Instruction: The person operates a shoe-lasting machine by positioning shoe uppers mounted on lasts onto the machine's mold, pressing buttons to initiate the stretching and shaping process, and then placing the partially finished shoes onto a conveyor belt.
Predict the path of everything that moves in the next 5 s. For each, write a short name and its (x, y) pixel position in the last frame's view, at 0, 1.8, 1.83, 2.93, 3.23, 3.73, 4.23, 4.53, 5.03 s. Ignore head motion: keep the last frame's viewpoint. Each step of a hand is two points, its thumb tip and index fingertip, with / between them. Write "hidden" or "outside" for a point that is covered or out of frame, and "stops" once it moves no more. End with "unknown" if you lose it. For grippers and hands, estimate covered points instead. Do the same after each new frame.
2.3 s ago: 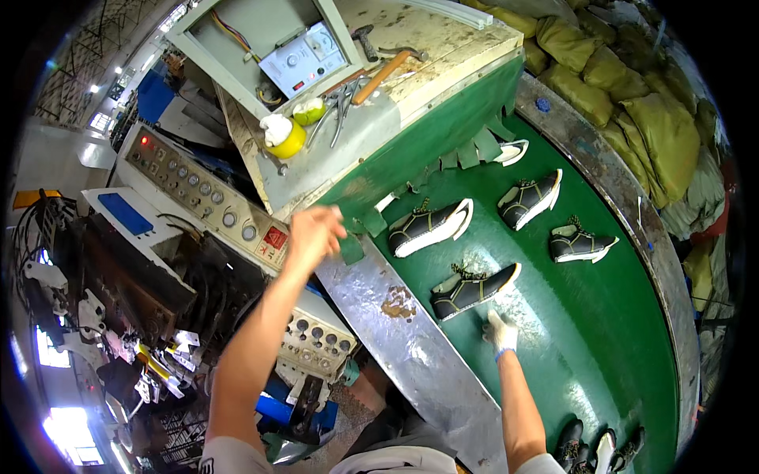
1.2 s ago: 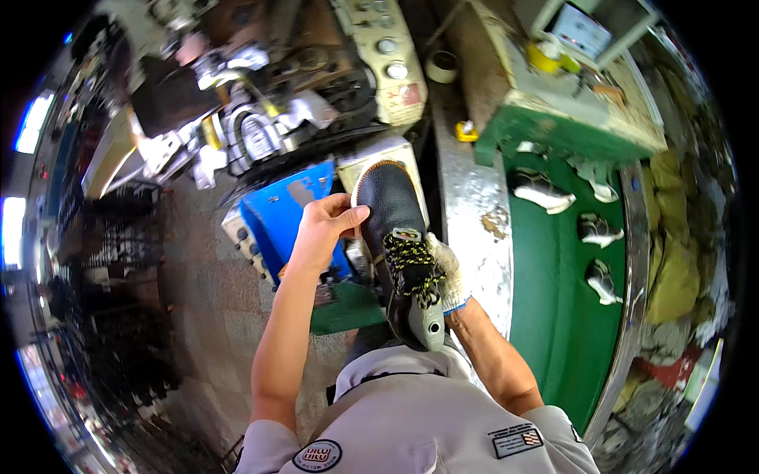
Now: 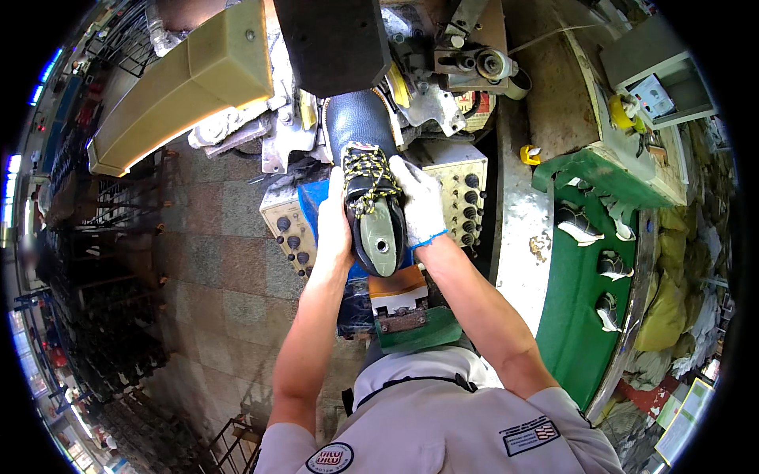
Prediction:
black shoe upper on last with yellow laces: (366, 184) (351, 169) (353, 164) (322, 185) (313, 191) (362, 169) hidden hidden hidden
black shoe upper on last with yellow laces: (608, 312) (608, 312) (608, 312) (602, 318) (595, 290) (515, 249) (399, 225) (375, 191) (368, 179)
left hand: (331, 172)/(367, 173) (390, 213)/(347, 190) (387, 211)/(348, 189) (330, 204)/(321, 208) (364, 217)/(330, 224) (381, 225)/(336, 199) (346, 193)/(341, 176) (324, 170)/(313, 156) (331, 175)/(363, 172)
right hand: (395, 161)/(383, 159) (541, 322)/(530, 316) (540, 328)/(530, 322) (603, 315)/(601, 315) (593, 313)/(586, 290) (536, 261)/(512, 248) (431, 213)/(412, 196) (405, 178)/(390, 166) (395, 166)/(386, 160)

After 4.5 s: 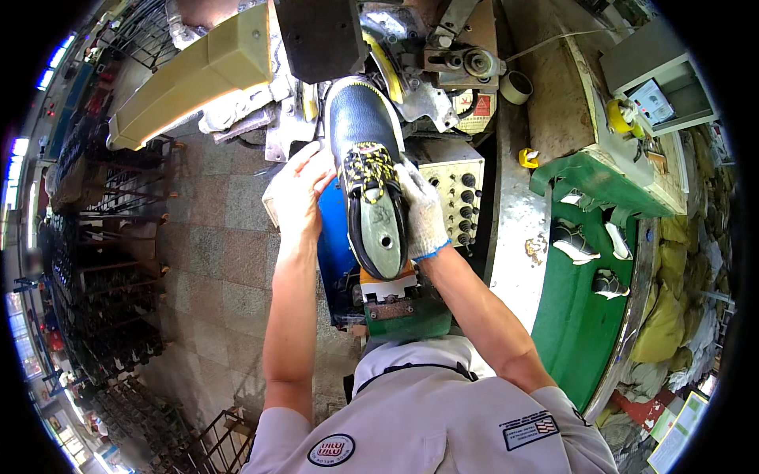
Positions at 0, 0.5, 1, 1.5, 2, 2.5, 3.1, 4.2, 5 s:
black shoe upper on last with yellow laces: hidden hidden hidden hidden (332, 283) (457, 285) (529, 310) (542, 360) (542, 360)
black shoe upper on last with yellow laces: (369, 178) (362, 165) (361, 167) (362, 192) (362, 192) (362, 192) (362, 192) (362, 192) hidden
black shoe upper on last with yellow laces: (574, 243) (574, 243) (574, 243) (574, 243) (574, 243) (574, 243) (574, 243) (574, 243) (551, 250)
left hand: (323, 158)/(315, 145) (330, 163)/(361, 163) (331, 165)/(367, 164) (377, 282)/(358, 261) (326, 306)/(325, 293) (416, 279)/(423, 282) (582, 291)/(574, 290) (532, 286)/(521, 282) (492, 222)/(481, 208)
right hand: (398, 168)/(386, 158) (390, 157)/(382, 152) (391, 159)/(382, 159) (512, 254)/(503, 244) (510, 254)/(496, 237) (523, 265)/(491, 244) (593, 309)/(589, 277) (568, 306)/(571, 314) (562, 258)/(539, 239)

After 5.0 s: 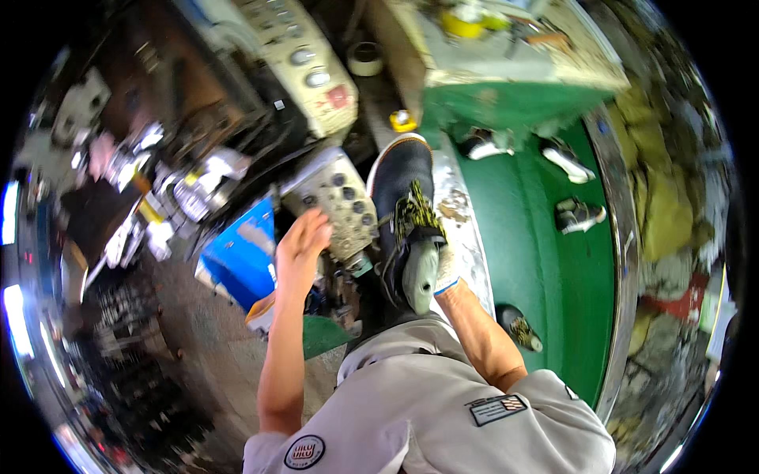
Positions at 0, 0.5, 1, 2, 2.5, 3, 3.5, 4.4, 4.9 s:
black shoe upper on last with yellow laces: hidden hidden hidden hidden hidden (291, 275) (232, 336) (490, 272) (524, 291)
black shoe upper on last with yellow laces: (407, 223) (229, 260) (203, 237) (200, 240) (207, 257) stops
black shoe upper on last with yellow laces: (579, 216) (579, 216) (579, 216) (579, 216) (579, 216) (579, 216) (579, 216) (579, 216) (578, 231)
left hand: (321, 228)/(319, 216) (214, 257)/(210, 247) (206, 244)/(222, 230) (203, 239)/(221, 225) (314, 297)/(308, 288) (311, 289)/(297, 291) (260, 354)/(233, 354) (468, 253)/(461, 249) (414, 264)/(408, 264)
right hand: (441, 221)/(406, 212) (255, 234)/(250, 229) (226, 216)/(226, 215) (231, 209)/(231, 221) (401, 239)/(403, 234) (370, 227)/(368, 220) (261, 307)/(262, 272) (506, 240)/(500, 232) (566, 232)/(568, 250)

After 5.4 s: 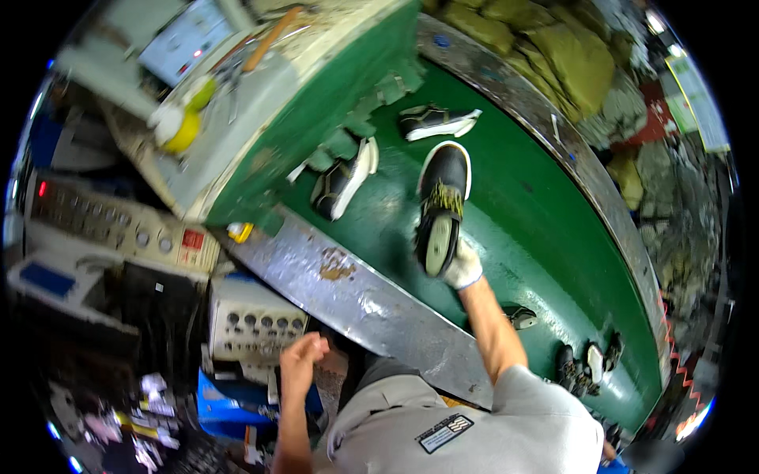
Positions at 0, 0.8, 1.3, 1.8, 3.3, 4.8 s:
black shoe upper on last with yellow laces: hidden hidden hidden hidden (248, 449) (468, 299)
black shoe upper on last with yellow laces: (442, 207) (196, 435) (177, 428) (181, 427) (192, 438) (192, 438)
black shoe upper on last with yellow laces: (344, 178) (344, 178) (344, 178) (344, 178) (344, 178) (298, 269)
left hand: (317, 343)/(318, 334) (199, 429)/(192, 421) (184, 425)/(189, 409) (186, 421)/(190, 404) (243, 470)/(242, 455) (266, 391)/(262, 381)
right hand: (461, 231)/(435, 217) (201, 409)/(202, 402) (177, 401)/(178, 394) (182, 397)/(184, 397) (218, 429)/(215, 427) (324, 274)/(307, 268)

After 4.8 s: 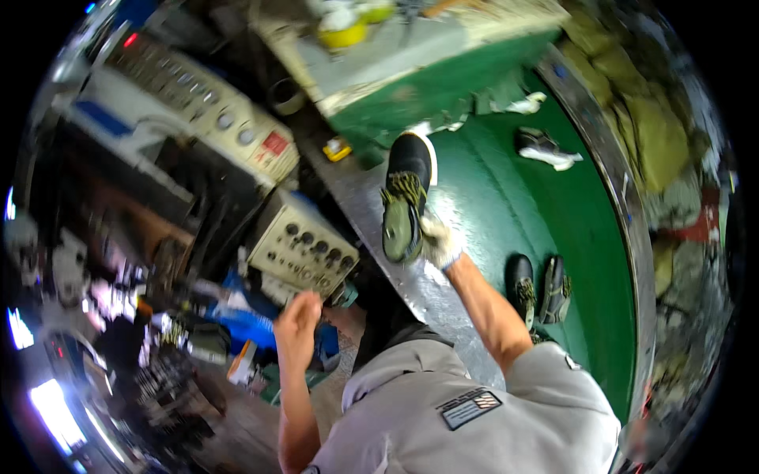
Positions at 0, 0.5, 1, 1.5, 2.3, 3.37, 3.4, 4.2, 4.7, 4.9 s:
black shoe upper on last with yellow laces: (202, 340) hidden hidden hidden (288, 323) (343, 343) (351, 340) (411, 321) (485, 269) (521, 261)
black shoe upper on last with yellow laces: (407, 196) (235, 323) (193, 313) (199, 312) (204, 323) (204, 323) (204, 323) (204, 323) (204, 323) hidden
left hand: (316, 306)/(313, 296) (207, 325)/(207, 314) (188, 321)/(186, 312) (190, 315)/(203, 299) (296, 334)/(284, 328) (303, 287)/(327, 290) (314, 289)/(336, 291) (427, 285)/(421, 283) (395, 235)/(398, 241) (381, 267)/(379, 270)
right hand: (422, 212)/(401, 203) (246, 302)/(241, 298) (199, 291)/(200, 290) (203, 290)/(204, 290) (299, 295)/(307, 278) (339, 356)/(336, 284) (346, 355)/(345, 284) (422, 327)/(423, 269) (490, 245)/(507, 224) (517, 207)/(535, 210)

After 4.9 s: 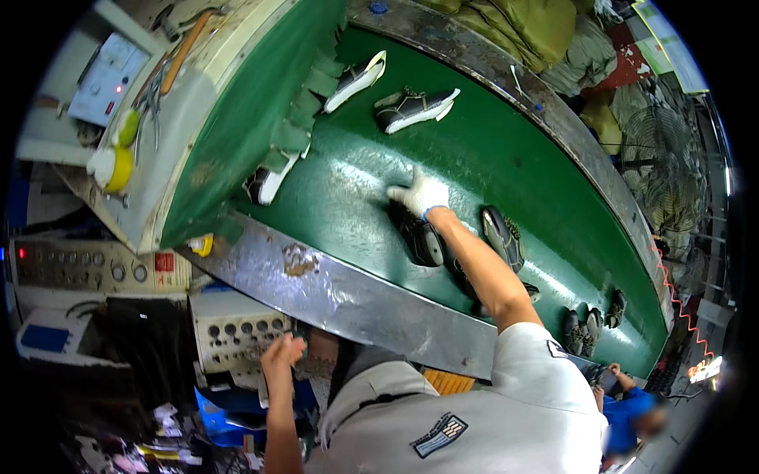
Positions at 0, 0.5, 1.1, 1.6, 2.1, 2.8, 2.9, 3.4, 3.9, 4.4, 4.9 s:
black shoe upper on last with yellow laces: (415, 109) (414, 114) (220, 426) (201, 461) (190, 455) (192, 453) (193, 448) (199, 456) stops
black shoe upper on last with yellow laces: hidden hidden hidden hidden hidden hidden hidden (279, 382) (239, 449) (312, 356) (389, 246)
left hand: (286, 338)/(292, 335) (300, 371)/(300, 366) (196, 408)/(204, 403) (199, 453)/(194, 445) (200, 443)/(199, 431) (205, 434)/(206, 422) (219, 430)/(219, 420) (282, 405)/(272, 405) outside (252, 410)/(257, 391) (291, 398)/(288, 392)
right hand: (391, 188)/(419, 173) (401, 115)/(404, 112) (228, 399)/(224, 387) (195, 438)/(194, 423) (187, 431)/(188, 423) (192, 422)/(195, 415) (199, 417)/(199, 406) (242, 397)/(244, 375) outside (268, 368)/(262, 361) (297, 189)/(330, 174)

